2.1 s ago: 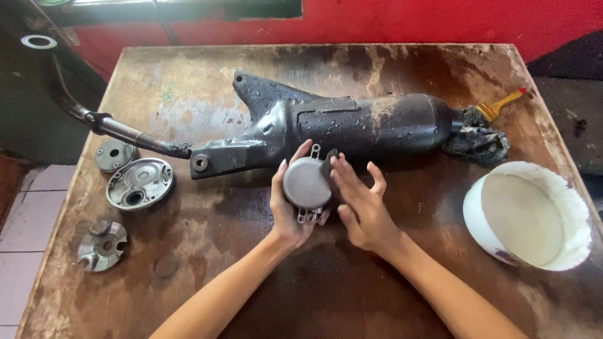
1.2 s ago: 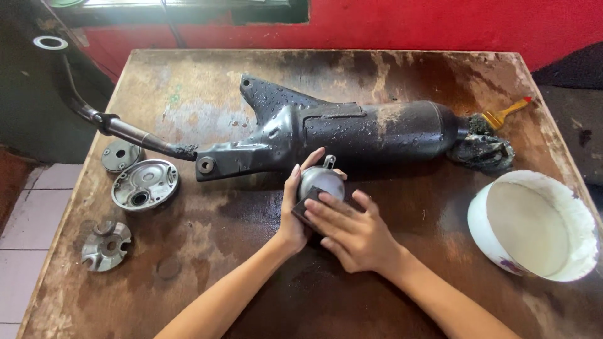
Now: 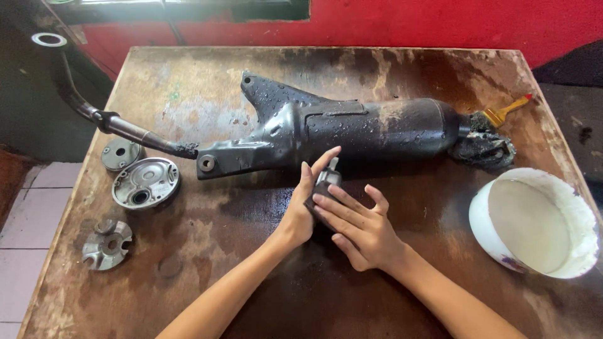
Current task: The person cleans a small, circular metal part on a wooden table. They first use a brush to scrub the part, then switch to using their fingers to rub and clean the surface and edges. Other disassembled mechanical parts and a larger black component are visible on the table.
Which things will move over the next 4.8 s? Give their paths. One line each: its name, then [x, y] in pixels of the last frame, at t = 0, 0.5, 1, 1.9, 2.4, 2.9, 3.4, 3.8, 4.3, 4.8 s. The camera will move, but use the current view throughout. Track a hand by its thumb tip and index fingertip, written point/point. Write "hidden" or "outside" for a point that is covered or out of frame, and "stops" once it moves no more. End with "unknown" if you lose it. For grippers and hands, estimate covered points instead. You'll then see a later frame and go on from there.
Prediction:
round metal housing with mounting tabs: [327, 183] [332, 180] [326, 186] [331, 194] [331, 191] [333, 191] [336, 189] [331, 199] [340, 184] [340, 204]
dark sandpaper piece: [318, 201] [322, 198] [331, 194] [339, 174] [341, 182] [341, 179] [345, 180] [343, 179] [376, 160] [353, 171]
left hand: [301, 165]/[337, 150] [302, 167]/[339, 153] [303, 167]/[336, 150] [316, 165]/[340, 148] [315, 168]/[346, 155] [323, 160]/[349, 163] [325, 163]/[337, 143] [332, 162]/[344, 159] [339, 164]/[344, 148] [341, 168]/[355, 168]
right hand: [339, 220]/[326, 194] [342, 216]/[330, 189] [349, 207]/[342, 180] [352, 209]/[344, 188] [352, 214]/[341, 194] [351, 212]/[345, 186] [354, 209]/[348, 181] [358, 209]/[352, 181] [375, 190]/[380, 160] [360, 208]/[357, 185]

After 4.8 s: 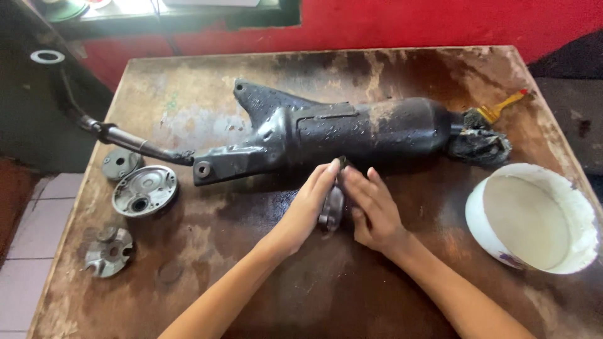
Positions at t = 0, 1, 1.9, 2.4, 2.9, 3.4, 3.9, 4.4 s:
round metal housing with mounting tabs: [332, 204] [332, 194] [337, 198] [272, 207] [151, 278] [149, 285] stops
notched metal plate: [108, 251] [108, 251] [108, 251] [108, 251] [108, 251] [108, 251] [80, 240] [295, 188]
dark sandpaper piece: [343, 171] [340, 163] [345, 174] [317, 215] [183, 255] [164, 240] [138, 242] [358, 167]
left hand: [330, 169]/[345, 169] [324, 157]/[341, 182] [326, 160]/[351, 169] [289, 217]/[258, 185] [163, 296]/[137, 256] [129, 253]/[92, 220] [106, 248]/[66, 197] [267, 159]/[314, 149]
right hand: [352, 208]/[348, 185] [354, 195]/[349, 174] [354, 205]/[350, 180] [324, 202]/[322, 202] [156, 243]/[183, 251] [132, 227]/[152, 221] [92, 231]/[124, 224] [346, 173]/[383, 168]

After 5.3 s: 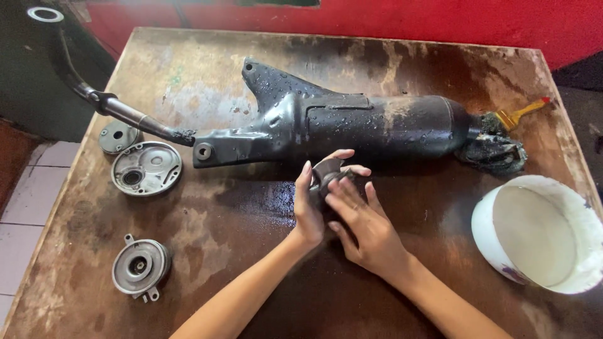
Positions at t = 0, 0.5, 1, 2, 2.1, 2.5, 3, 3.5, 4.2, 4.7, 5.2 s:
notched metal plate: [329, 179] [330, 189] [336, 187] [336, 193] [331, 187] [335, 192] [336, 184] [339, 189] [340, 182] [331, 178] [334, 185]
dark sandpaper piece: [334, 184] [356, 205] [346, 199] [356, 167] [355, 169] [353, 176] [350, 185] [348, 193] [351, 181] [353, 171] [350, 179]
left hand: [305, 162]/[351, 151] [336, 181]/[353, 161] [300, 165]/[355, 149] [311, 170]/[361, 159] [310, 170]/[358, 156] [312, 169]/[356, 156] [312, 164]/[361, 157] [316, 168]/[363, 155] [317, 164]/[368, 158] [305, 158]/[343, 157] [297, 169]/[342, 165]
right hand: [333, 221]/[331, 197] [341, 209]/[346, 178] [345, 220]/[329, 213] [358, 191]/[346, 174] [347, 210]/[328, 197] [358, 197]/[350, 174] [350, 214]/[328, 202] [344, 224]/[325, 210] [351, 214]/[330, 198] [367, 192]/[356, 173] [362, 209]/[349, 189]

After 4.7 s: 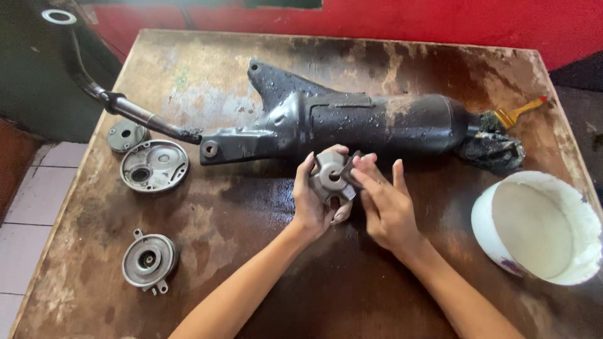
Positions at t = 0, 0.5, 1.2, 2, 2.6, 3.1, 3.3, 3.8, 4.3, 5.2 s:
notched metal plate: [333, 176] [336, 184] [341, 175] [333, 176] [335, 177] [332, 176] [336, 178] [338, 180] [340, 182] [283, 191]
dark sandpaper piece: [353, 169] [352, 177] [360, 169] [341, 178] hidden hidden hidden hidden [382, 187] [332, 188]
left hand: [308, 157]/[344, 156] [299, 168]/[342, 165] [335, 157]/[343, 156] [309, 155]/[347, 152] [301, 152]/[348, 143] [296, 154]/[341, 149] [300, 152]/[345, 143] [303, 153]/[351, 148] [300, 149]/[348, 150] [300, 188]/[303, 191]
right hand: [368, 189]/[357, 171] [363, 206]/[350, 186] [353, 210]/[341, 193] [356, 189]/[349, 175] [342, 217]/[330, 200] [353, 203]/[336, 186] [342, 215]/[331, 201] [353, 199]/[342, 186] [386, 188]/[381, 171] [320, 189]/[327, 183]

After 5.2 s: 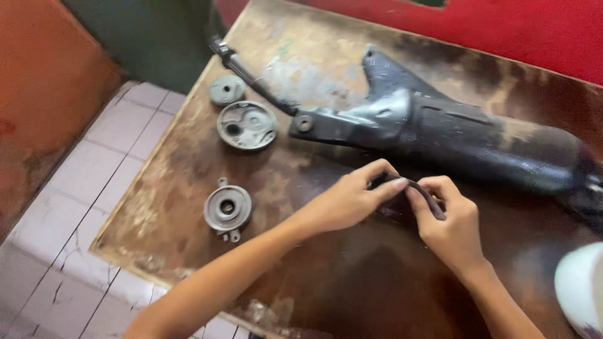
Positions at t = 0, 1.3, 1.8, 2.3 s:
notched metal plate: [382, 183] [441, 222] [465, 223] [444, 208]
dark sandpaper piece: [424, 195] [280, 179] stops
left hand: [404, 185]/[400, 189] [468, 191]/[479, 206] [472, 187]/[498, 204] [444, 189]/[477, 183]
right hand: [411, 192]/[418, 188] outside outside outside

